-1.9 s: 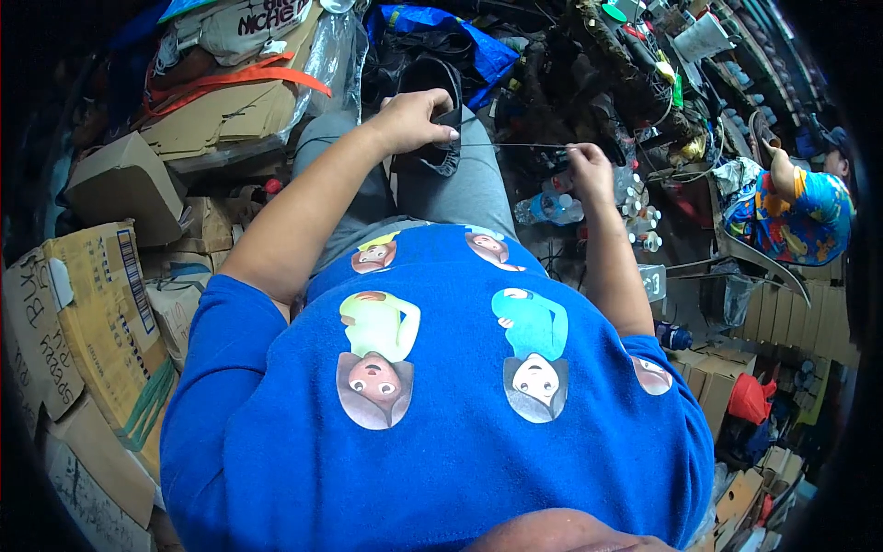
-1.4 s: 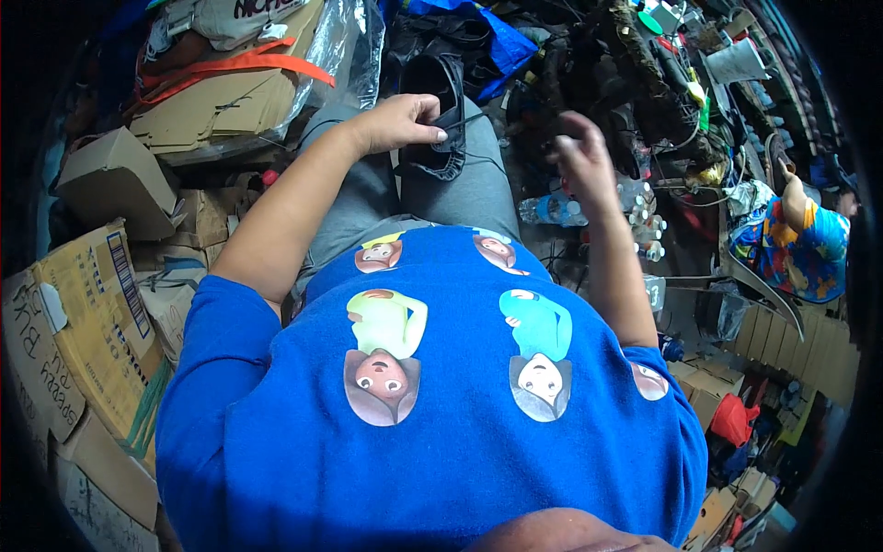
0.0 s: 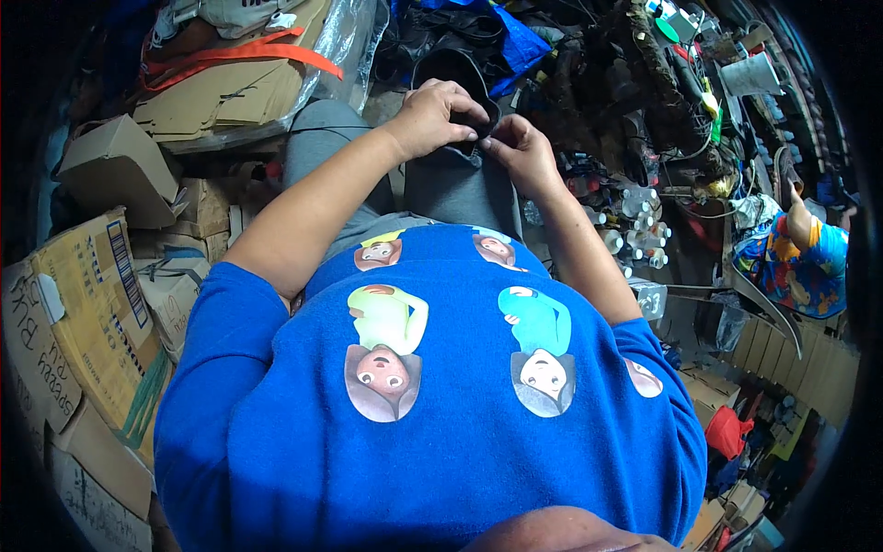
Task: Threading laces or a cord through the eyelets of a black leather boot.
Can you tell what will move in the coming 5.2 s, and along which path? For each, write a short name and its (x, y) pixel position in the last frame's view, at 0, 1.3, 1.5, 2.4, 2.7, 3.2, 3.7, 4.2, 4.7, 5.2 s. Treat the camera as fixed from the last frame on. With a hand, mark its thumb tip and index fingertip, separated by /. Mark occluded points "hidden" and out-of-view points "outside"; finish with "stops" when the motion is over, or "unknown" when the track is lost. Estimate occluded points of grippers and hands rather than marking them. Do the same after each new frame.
black leather shoe upper: (451, 105) (396, 157) (422, 141) (378, 167) (378, 167) (378, 167) (418, 148) (370, 161) stops
black lacing cord: (477, 146) (448, 141) (538, 143) (510, 146) (510, 152) (501, 134) (537, 151) hidden hidden hidden
metal lacing needle: hidden (470, 79) (662, 101) (586, 101) (577, 105) (557, 82) (615, 109) (588, 90) (545, 65) (477, 34)
left hand: (465, 135)/(480, 118) (405, 106)/(409, 87) (425, 179)/(419, 159) (383, 408)/(408, 274) (736, 363)/(749, 263) (753, 292)/(741, 189) (403, 197)/(388, 190) (418, 143)/(404, 129) (497, 107)/(506, 111) (466, 45)/(483, 46)
right hand: (481, 146)/(487, 130) (507, 102)/(498, 88) (656, 123)/(647, 117) (590, 119)/(582, 116) (582, 123)/(576, 123) (566, 104)/(559, 102) (616, 126)/(609, 119) (449, 149)/(423, 143) (568, 102)/(559, 100) (495, 79)/(498, 65)

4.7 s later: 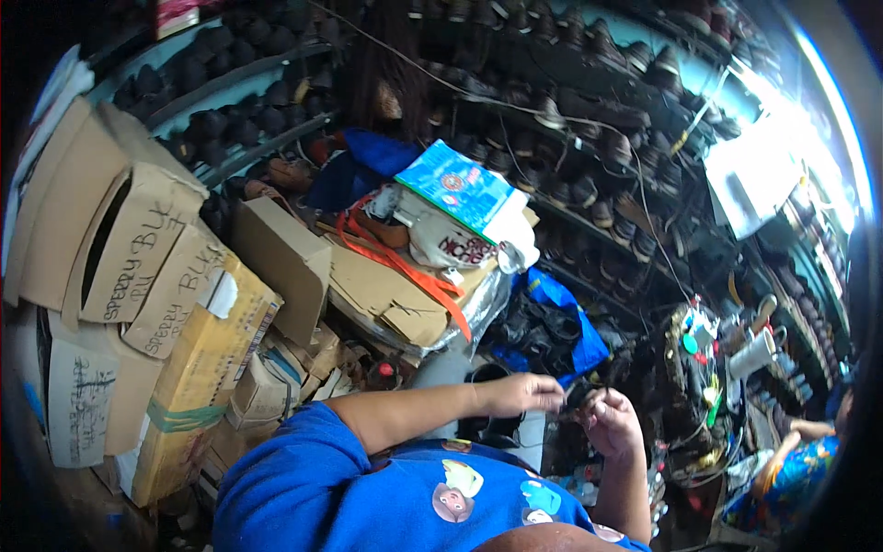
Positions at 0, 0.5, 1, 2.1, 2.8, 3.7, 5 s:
metal lacing needle: (595, 379) (564, 357) hidden (602, 347) hidden hidden hidden
left hand: (558, 404)/(562, 407) (555, 363)/(564, 365) (459, 370)/(446, 374) (581, 357)/(577, 378) (475, 297)/(483, 311) (549, 436)/(553, 429) (489, 421)/(491, 411)
right hand: (599, 408)/(594, 407) (563, 387)/(568, 379) (612, 409)/(592, 410) (596, 376)/(579, 381) (615, 369)/(600, 359) (607, 387)/(582, 375) (645, 460)/(657, 462)

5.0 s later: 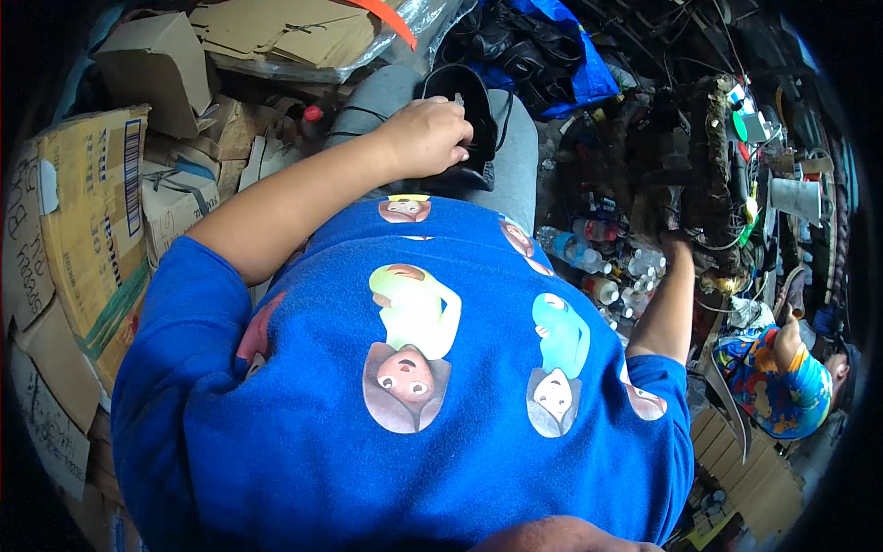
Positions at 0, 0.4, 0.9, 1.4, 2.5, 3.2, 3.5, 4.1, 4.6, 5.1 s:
blue-handled scissors: hidden (606, 249) (515, 200) (496, 196) hidden hidden hidden hidden hidden hidden
black lacing cord: hidden (462, 158) (456, 166) hidden (430, 138) (580, 144) (557, 122) (535, 127) (534, 121) (531, 139)
metal lacing needle: hidden hidden hidden hidden hidden (569, 143) (566, 117) (555, 59) (559, 73) (549, 78)
left hand: (459, 156)/(461, 142) (450, 162)/(441, 156) (446, 173)/(445, 167) (444, 177)/(444, 171) (425, 135)/(423, 134) (567, 150)/(565, 162) (542, 137)/(542, 132) (532, 49)/(531, 45) (551, 71)/(550, 63) (548, 86)/(563, 85)
right hand: (653, 233)/(664, 239) (615, 284)/(610, 267) (539, 230)/(514, 228) (512, 226)/(503, 229) (642, 229)/(655, 237) (583, 168)/(567, 143) (569, 131)/(558, 123) (595, 98)/(572, 89) (553, 88)/(553, 79) (566, 93)/(549, 93)

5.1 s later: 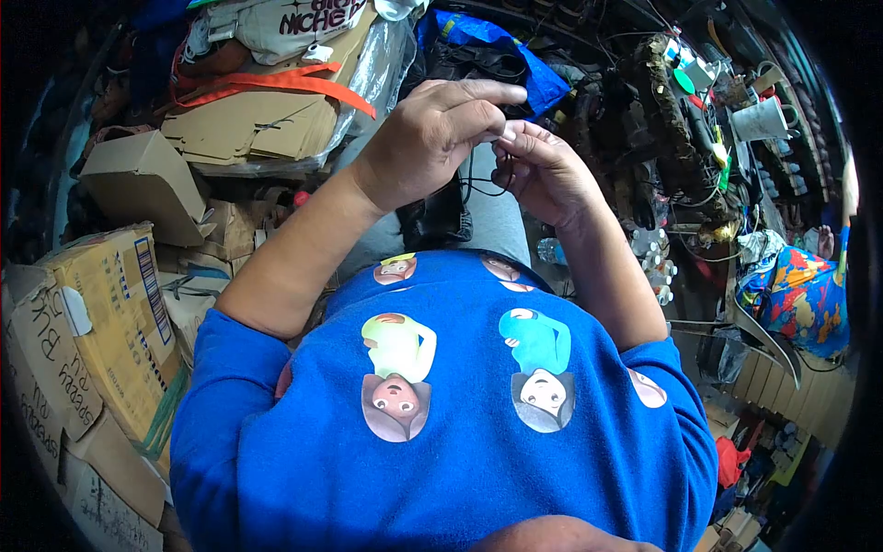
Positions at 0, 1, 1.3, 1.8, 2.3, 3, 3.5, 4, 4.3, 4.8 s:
black leather shoe upper: (436, 210) (436, 210) (436, 210) (436, 210) (434, 188) (457, 126) (505, 151) (604, 321) (573, 366) (539, 346)
black lacing cord: (494, 179) (489, 188) (638, 209) (763, 128) hidden hidden hidden hidden hidden hidden
metal lacing needle: (493, 121) (482, 134) hidden hidden hidden hidden hidden hidden hidden hidden
left hand: (493, 129)/(505, 125) (472, 122)/(474, 116) (449, 139)/(458, 122) (419, 162)/(423, 153) (432, 178)/(421, 140) (463, 136)/(467, 128) (512, 212)/(521, 183) (474, 219)/(496, 203) (466, 212)/(485, 196) (488, 216)/(501, 189)
right hand: (512, 128)/(499, 131) (491, 167)/(487, 166) (723, 169)/(717, 153) (802, 143)/(801, 133) (687, 191)/(701, 170) (502, 220)/(512, 166) (546, 207)/(546, 180) (638, 332)/(646, 336) (612, 376)/(617, 384) (558, 363)/(554, 364)

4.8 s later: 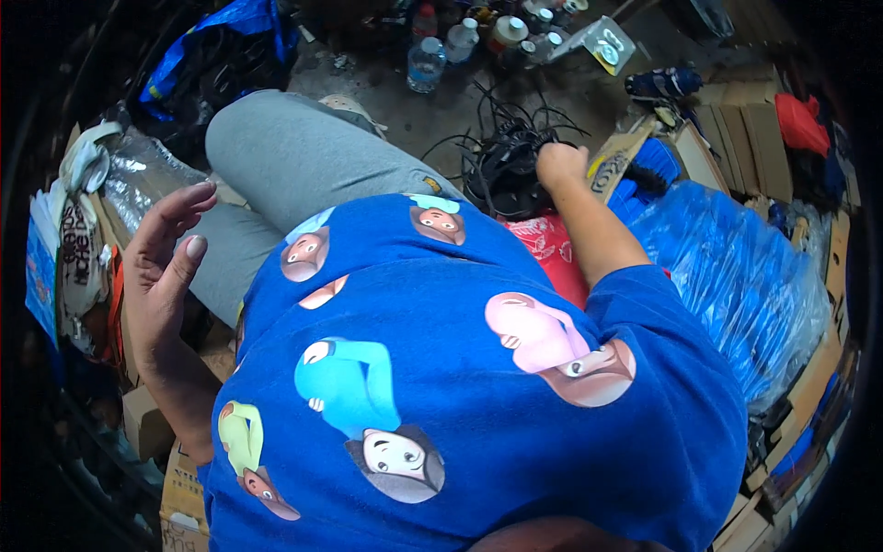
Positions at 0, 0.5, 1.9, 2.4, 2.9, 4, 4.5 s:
black leather shoe upper: (521, 159) (540, 157) hidden hidden hidden hidden hidden
black leather shoe upper: hidden hidden (223, 66) (187, 105) (169, 174) (188, 193) (148, 150)
left hand: (203, 241)/(206, 188) (165, 262)/(158, 227) (264, 62)/(249, 64) (141, 128)/(159, 114) (134, 225)/(87, 185) (185, 196)/(188, 176) (130, 229)/(106, 205)
right hand: (551, 159)/(551, 162) (575, 158)/(589, 143) (311, 56)/(316, 47) (267, 63)/(260, 13) (228, 90)/(234, 59) (177, 89)/(181, 56) unknown

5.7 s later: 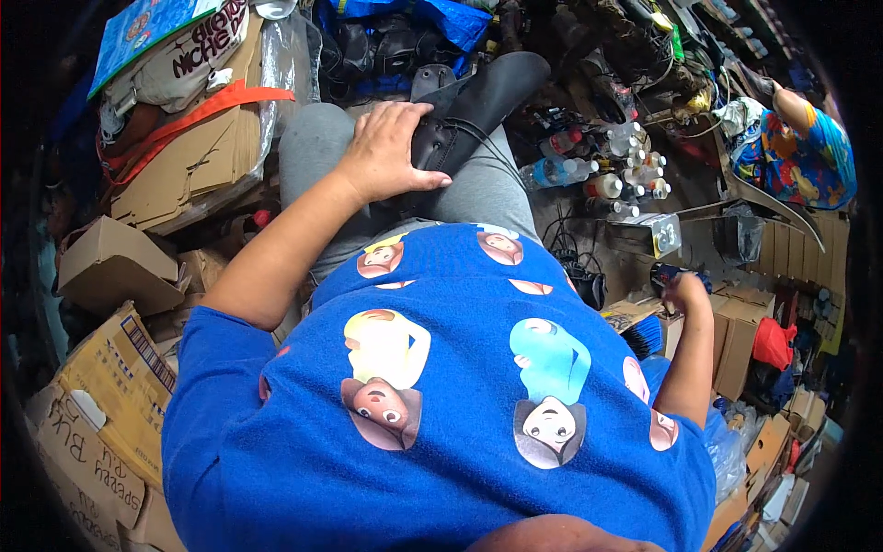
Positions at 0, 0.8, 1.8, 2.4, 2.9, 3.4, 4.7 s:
black leather shoe upper: (453, 127) (487, 152) (469, 149) (457, 142) (444, 133) (457, 130) (433, 110)
left hand: (439, 180)/(433, 107) (495, 146)/(484, 133) (488, 105)/(481, 94) (447, 189)/(481, 129) (455, 198)/(455, 128) (458, 204)/(457, 126) (465, 204)/(445, 184)
right hand: (661, 293)/(670, 292) (545, 172)/(559, 144) (531, 143)/(523, 152) (507, 137)/(509, 153) (473, 108)/(494, 113) (478, 121)/(501, 128) (464, 156)/(469, 149)

